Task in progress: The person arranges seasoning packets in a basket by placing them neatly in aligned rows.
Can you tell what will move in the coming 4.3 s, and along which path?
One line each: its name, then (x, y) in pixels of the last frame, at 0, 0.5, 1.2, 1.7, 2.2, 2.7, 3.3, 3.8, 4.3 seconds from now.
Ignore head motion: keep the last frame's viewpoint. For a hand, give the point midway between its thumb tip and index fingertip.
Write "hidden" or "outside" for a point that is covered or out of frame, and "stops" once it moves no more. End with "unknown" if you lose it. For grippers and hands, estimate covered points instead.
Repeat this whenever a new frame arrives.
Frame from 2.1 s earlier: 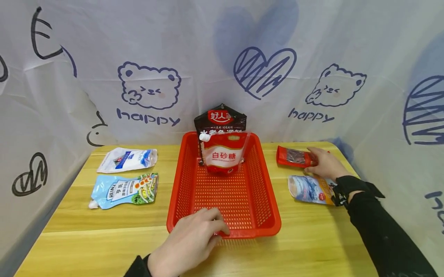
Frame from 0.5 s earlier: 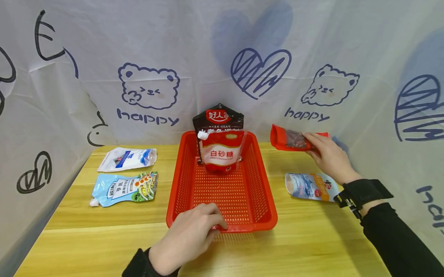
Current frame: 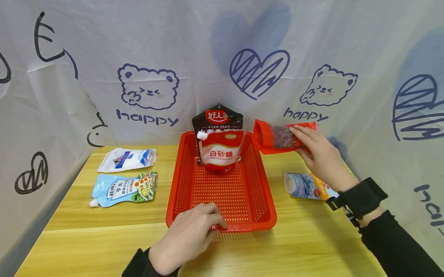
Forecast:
red dried chili pouch: (285, 137) (263, 150) (239, 168) (227, 180) (220, 172) (223, 171) (229, 172) (234, 169) (229, 175)
left hand: (221, 226) (222, 226) (208, 175) (208, 174) (199, 173) (196, 175) (201, 176) (210, 165) (221, 171)
right hand: (288, 141) (268, 153) (246, 168) (236, 178) (240, 169) (252, 158) (252, 161) (248, 157) (238, 164)

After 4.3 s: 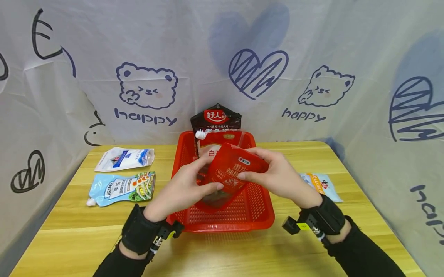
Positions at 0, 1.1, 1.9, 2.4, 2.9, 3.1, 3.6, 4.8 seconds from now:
red dried chili pouch: (228, 174) (221, 177) (216, 168) (215, 166) stops
light blue and orange salt pouch: (316, 185) (316, 185) (316, 185) (316, 185) (316, 185) (316, 185) (316, 185) (305, 184)
left hand: (220, 171) (208, 175) (212, 215) (212, 223) stops
right hand: (236, 163) (233, 161) (229, 153) (227, 151) (227, 150) (230, 149) (262, 141) (290, 183)

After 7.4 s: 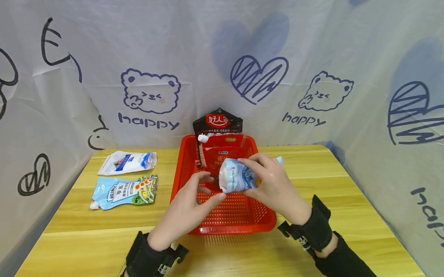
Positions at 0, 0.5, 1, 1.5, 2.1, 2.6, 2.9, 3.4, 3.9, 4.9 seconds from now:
light blue and orange salt pouch: (248, 175) (232, 183) (230, 185) (228, 179) (231, 177) (234, 179) (235, 178) (237, 181) (234, 183) (230, 175)
left hand: (217, 183) (219, 179) (215, 178) (205, 174) (204, 172) (207, 175) (206, 170) (222, 179) (222, 185) (217, 179)
right hand: (236, 175) (221, 184) (223, 184) (252, 163) (247, 170) (251, 171) (252, 170) (248, 170) (245, 171) (242, 170)

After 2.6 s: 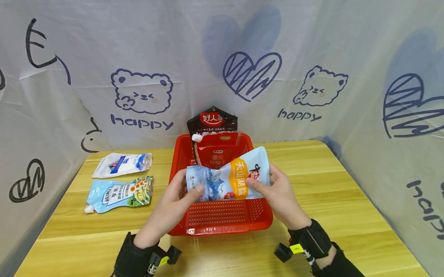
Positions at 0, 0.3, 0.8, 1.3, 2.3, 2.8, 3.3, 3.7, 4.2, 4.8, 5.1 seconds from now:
light blue and orange salt pouch: (228, 178) (229, 178) (231, 181) (228, 183) (224, 175) (226, 177) (222, 186) (221, 192) (217, 193) (215, 198) (214, 192)
left hand: (201, 176) (200, 171) (216, 179) (216, 185) (211, 179) (216, 183) (210, 173) (209, 176) (210, 178) (209, 181) (201, 179)
right hand: (246, 169) (247, 169) (243, 169) (240, 170) (237, 170) (237, 168) (231, 172) (228, 178) (228, 174) (221, 181) (219, 176)

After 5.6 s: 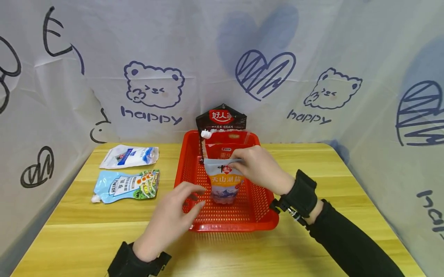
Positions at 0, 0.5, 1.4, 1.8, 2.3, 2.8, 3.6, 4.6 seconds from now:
left hand: (205, 194) (217, 220) (217, 223) (216, 223) (202, 198) (156, 170) (141, 179) (145, 184)
right hand: (228, 165) (225, 163) (241, 157) (258, 165) (261, 176) stops

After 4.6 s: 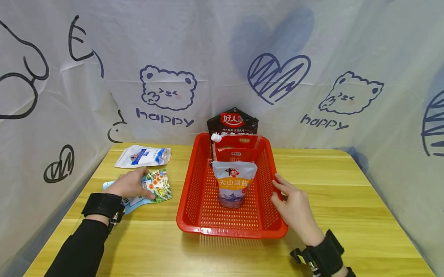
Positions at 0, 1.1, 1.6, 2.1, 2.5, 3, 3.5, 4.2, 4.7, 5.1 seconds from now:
blue Heinz salad dressing pouch: (141, 190) (150, 177) (172, 185) (191, 189) (203, 196) (207, 197) (217, 196) (219, 198) (222, 199) (223, 197)
left hand: (156, 184) (163, 155) (189, 162) (209, 170) (221, 178) (222, 179) (210, 179) (219, 183) (224, 186) (224, 182)
right hand: (270, 184) (270, 183) (270, 179) (245, 179) (231, 179) (235, 182) (245, 184) (241, 186) (234, 194) (235, 194)

